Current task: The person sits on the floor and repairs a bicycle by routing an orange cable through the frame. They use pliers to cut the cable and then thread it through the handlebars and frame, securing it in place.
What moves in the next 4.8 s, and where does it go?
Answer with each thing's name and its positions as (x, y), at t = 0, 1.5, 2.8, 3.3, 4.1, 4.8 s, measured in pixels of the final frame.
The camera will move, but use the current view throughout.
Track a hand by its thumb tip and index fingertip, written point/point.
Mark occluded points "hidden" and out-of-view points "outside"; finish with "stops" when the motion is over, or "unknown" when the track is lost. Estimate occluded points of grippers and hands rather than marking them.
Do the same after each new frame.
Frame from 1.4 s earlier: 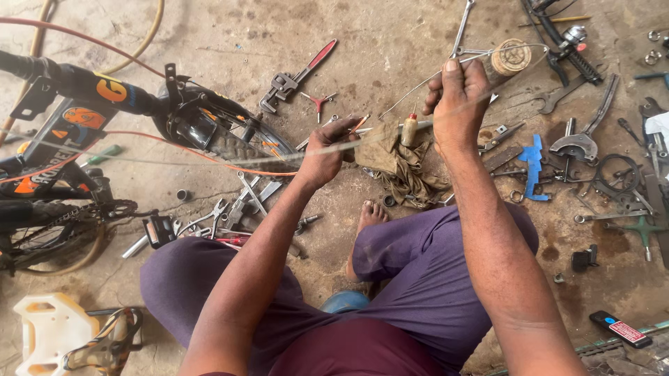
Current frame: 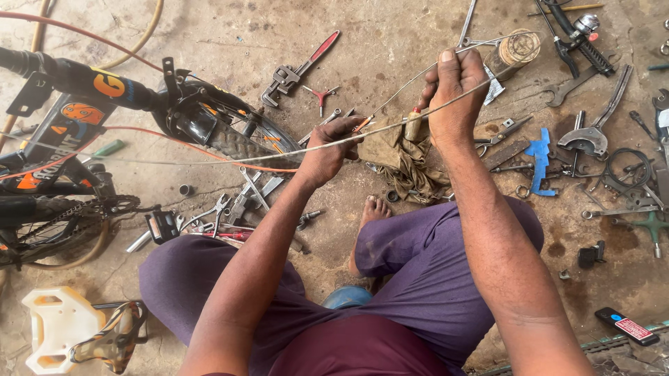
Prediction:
orange cable housing: (193, 147) (174, 141) (176, 138) (170, 144) (170, 144) (176, 145)
thin steel cable wire: (460, 96) (434, 54) (388, 8) outside (358, 45) (281, 59)
left hand: (358, 137)/(364, 121) (346, 133)/(346, 129) (341, 133)/(342, 130) (339, 133)/(338, 131) (333, 132)/(331, 131) (321, 138)/(319, 136)
right hand: (447, 52)/(439, 65) (375, 89)/(374, 103) (340, 119)/(343, 125) (360, 99)/(364, 108) (329, 116)/(336, 124) (314, 121)/(324, 125)

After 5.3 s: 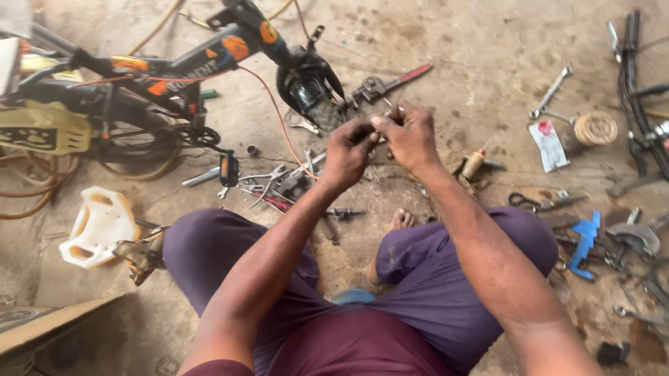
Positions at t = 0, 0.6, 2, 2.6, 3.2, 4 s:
orange cable housing: (270, 96) (265, 110) (265, 108) (265, 108) (271, 108) (271, 104)
thin steel cable wire: (361, 57) (624, 20) (393, 28) outside outside outside
left hand: (378, 135)/(379, 130) (491, 78)/(491, 75) (428, 89)/(426, 89) (428, 101)/(425, 101) (441, 100)/(439, 100) (459, 99)/(460, 95)
right hand: (374, 118)/(381, 123) (565, 41)/(564, 64) (447, 66)/(452, 70) (467, 39)/(465, 55) (488, 45)/(490, 52) (478, 73)/(480, 80)

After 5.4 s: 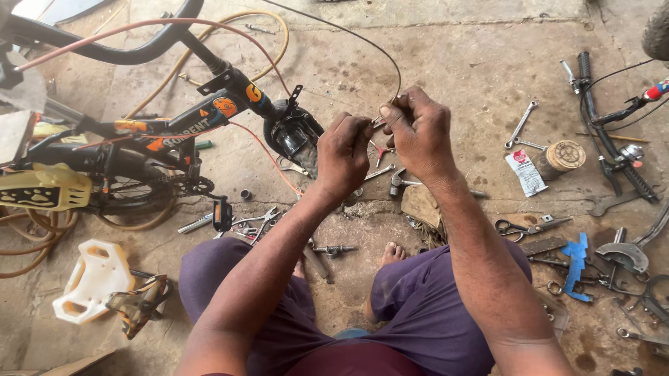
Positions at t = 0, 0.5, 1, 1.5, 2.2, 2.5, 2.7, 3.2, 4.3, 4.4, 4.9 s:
orange cable housing: (253, 135) (254, 132) (254, 132) (258, 137) (260, 139) (258, 134) (261, 129) (259, 133) (260, 120) (247, 118) (239, 139)
thin steel cable wire: (366, 40) (360, 42) (394, 30) (433, 40) (386, 39) (388, 31) (390, 31) (421, 49) hidden hidden (337, 18)
dirty olive-brown rag: (422, 207) (422, 207) (422, 207) (422, 207) (422, 207) (422, 207) (422, 207) (422, 207) (430, 205) (418, 208) (422, 230)
left hand: (369, 128)/(368, 125) (364, 123)/(364, 122) (372, 123)/(371, 120) (393, 111)/(396, 107) (396, 123)/(395, 123) (383, 122)/(384, 120) (376, 122)/(379, 117) (395, 114)/(401, 113) (324, 105)/(321, 116) (321, 102)/(322, 110) (331, 132)/(330, 128)
right hand: (385, 107)/(390, 113) (373, 113)/(375, 119) (395, 95)/(396, 107) (421, 95)/(417, 104) (411, 106)/(413, 117) (395, 103)/(399, 111) (391, 102)/(395, 111) (406, 93)/(410, 102) (429, 211)/(433, 206) (402, 222)/(407, 217) (281, 235)/(275, 221)

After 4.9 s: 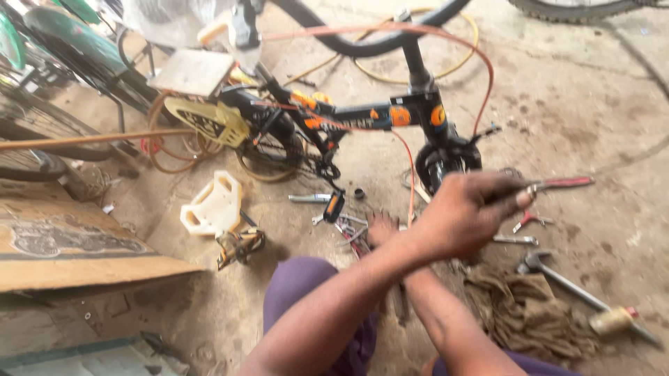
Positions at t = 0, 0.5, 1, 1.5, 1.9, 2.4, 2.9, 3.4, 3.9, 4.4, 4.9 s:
orange cable housing: (408, 155) (421, 144) (443, 160) (458, 187) (456, 191) (444, 193) (451, 194) (443, 192) (457, 201) (551, 223) (486, 150)
thin steel cable wire: (638, 68) (639, 51) outside outside outside outside outside outside outside hidden hidden
steel pliers: hidden hidden (502, 301) outside outside outside outside outside outside outside outside
left hand: (528, 201)/(524, 191) (611, 257)/(611, 243) outside outside outside outside outside outside outside (594, 180)/(586, 145) (335, 140)/(328, 134)
right hand: (371, 236)/(371, 218) (376, 231)/(374, 225) (514, 300)/(517, 287) outside outside outside outside outside outside (668, 192)/(655, 187) outside

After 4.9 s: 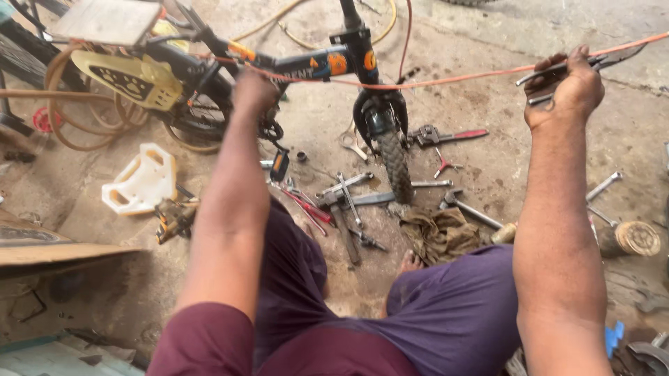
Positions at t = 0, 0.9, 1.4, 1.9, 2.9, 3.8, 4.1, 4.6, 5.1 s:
orange cable housing: (402, 86) (402, 109) (398, 94) (399, 101) (405, 103) (392, 101) (395, 105) (406, 85) (452, 91)
steel pliers: (573, 71) (546, 68) (545, 65) (543, 54) (544, 71) (527, 79) (520, 79) (543, 80) (586, 103)
left hand: (272, 86)/(264, 81) (275, 67)/(265, 69) (278, 75)/(269, 73) (319, 108)/(315, 105) (276, 69)/(281, 74) (261, 72)/(264, 73) (292, 80)/(296, 78) (265, 75)/(267, 79) (312, 99)/(320, 105)
right hand: (586, 48)/(569, 54) (538, 57)/(531, 64) (540, 50)/(533, 55) (538, 40)/(531, 49) (533, 60)/(527, 67) (522, 67)/(517, 73) (525, 60)/(517, 67) (548, 65)/(537, 74) (616, 58)/(606, 66)

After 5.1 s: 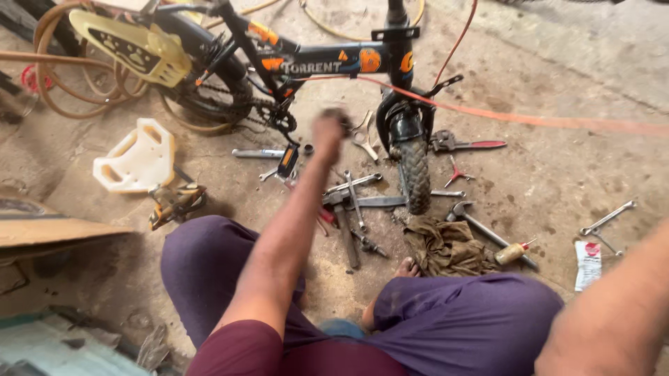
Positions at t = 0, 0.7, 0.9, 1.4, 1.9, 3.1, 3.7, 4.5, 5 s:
orange cable housing: (491, 116) (514, 169) (493, 203) (414, 140) (350, 202) (394, 172) (344, 145) (345, 150) (186, 173)
thin steel cable wire: hidden outside outside (611, 87) (533, 86) (583, 78) hidden hidden hidden
steel pliers: (643, 155) outside outside (605, 126) (473, 185) (352, 137) (362, 135) (369, 138) (478, 182)
left hand: (336, 105)/(344, 111) (433, 111)/(436, 119) (446, 134)/(445, 139) (186, 114)/(197, 122) (163, 85)/(178, 89) (262, 71)/(267, 71) (336, 126)/(331, 129) (312, 104)/(314, 119) (281, 121)/(275, 106)
right hand: outside outside (661, 152)/outside (591, 116)/(585, 121) (472, 194)/(466, 192) (337, 152)/(342, 151) (343, 153)/(344, 152) (354, 149)/(353, 145) (444, 182)/(441, 175)

